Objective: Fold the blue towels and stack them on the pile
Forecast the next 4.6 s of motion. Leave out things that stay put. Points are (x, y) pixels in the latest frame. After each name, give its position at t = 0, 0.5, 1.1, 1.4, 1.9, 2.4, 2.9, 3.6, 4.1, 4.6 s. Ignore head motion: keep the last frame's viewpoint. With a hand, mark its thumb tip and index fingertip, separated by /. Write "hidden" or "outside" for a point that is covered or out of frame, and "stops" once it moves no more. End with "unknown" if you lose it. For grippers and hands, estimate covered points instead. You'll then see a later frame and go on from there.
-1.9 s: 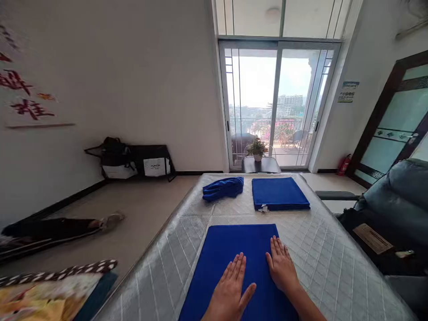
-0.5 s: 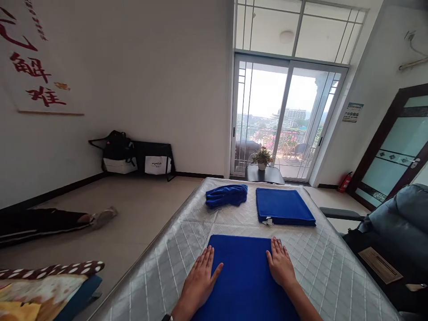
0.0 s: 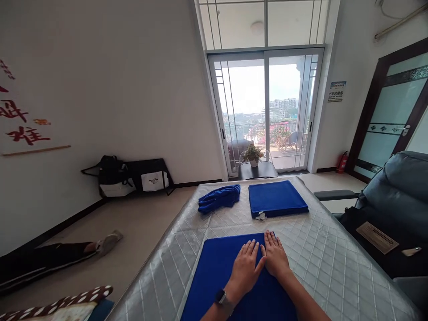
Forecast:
left hand: (264, 260)/(260, 244) (247, 249)/(243, 236) (216, 250)/(208, 239) (216, 251)/(208, 240) (267, 255)/(262, 238) (235, 249)/(232, 237) (222, 249)/(216, 237) (244, 257)/(241, 241) (255, 265)/(251, 247) (214, 266)/(209, 251)
right hand: (263, 249)/(265, 234) (263, 246)/(265, 234) (262, 248)/(265, 234) (261, 243)/(265, 231) (265, 245)/(265, 232) (264, 243)/(266, 231) (263, 244)/(266, 231) (265, 257)/(268, 242) stops

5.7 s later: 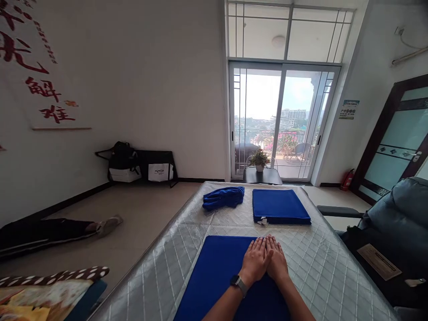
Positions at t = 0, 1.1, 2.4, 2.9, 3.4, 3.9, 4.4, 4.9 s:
left hand: (271, 253)/(268, 239) (222, 245)/(215, 235) (220, 246)/(213, 235) (243, 244)/(236, 233) (248, 252)/(244, 239) (219, 250)/(211, 238) (233, 254)/(227, 237) (252, 269)/(248, 250)
right hand: (267, 253)/(265, 239) (265, 260)/(269, 247) (264, 250)/(267, 238) (264, 249)/(267, 237) (265, 249)/(267, 236) (265, 250)/(267, 237) (264, 264)/(268, 249) (265, 263)/(269, 249)

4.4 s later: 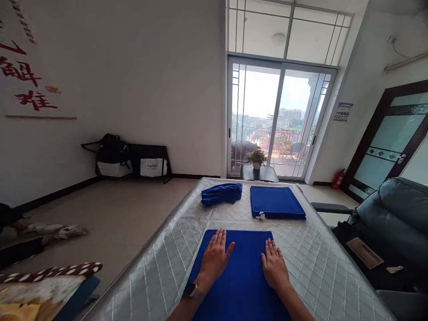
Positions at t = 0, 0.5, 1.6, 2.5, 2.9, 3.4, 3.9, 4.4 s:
left hand: (234, 246)/(227, 231) (252, 260)/(248, 243) (238, 265)/(234, 245) (211, 282)/(206, 259) (218, 283)/(212, 258) outside/(248, 287) (201, 319)/(193, 287) (209, 306)/(198, 279)
right hand: (263, 255)/(266, 241) (264, 254)/(267, 242) (263, 274)/(267, 257) (264, 275)/(268, 258) (263, 299)/(270, 278) (263, 298)/(269, 278) (264, 298)/(270, 277) (262, 258)/(267, 245)

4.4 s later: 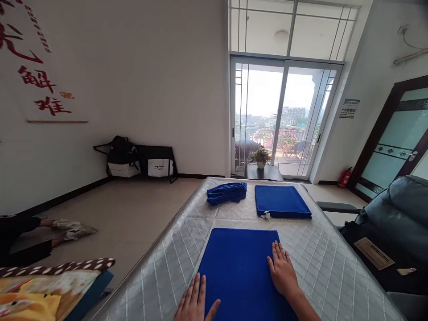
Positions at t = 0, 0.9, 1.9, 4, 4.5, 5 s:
folded blue towel: (243, 271) (243, 271) (243, 271) (243, 271) (263, 266) (283, 260)
left hand: (217, 301)/(205, 276) (222, 260)/(215, 244) (271, 248)/(268, 235) unknown
right hand: (269, 257)/(273, 243) (269, 258)/(273, 244) (269, 244)/(268, 233) unknown

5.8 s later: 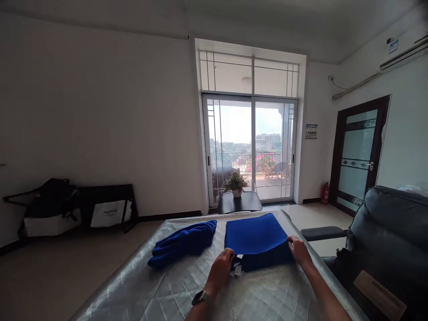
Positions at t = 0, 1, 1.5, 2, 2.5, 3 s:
left hand: (233, 250)/(236, 253) (231, 259)/(234, 258) (246, 275)/(246, 255) (224, 263)/(224, 253) (176, 254)/(172, 249) (173, 256)/(174, 255)
right hand: (284, 233)/(285, 228) (280, 248)/(277, 243) (269, 259)/(268, 246) stops

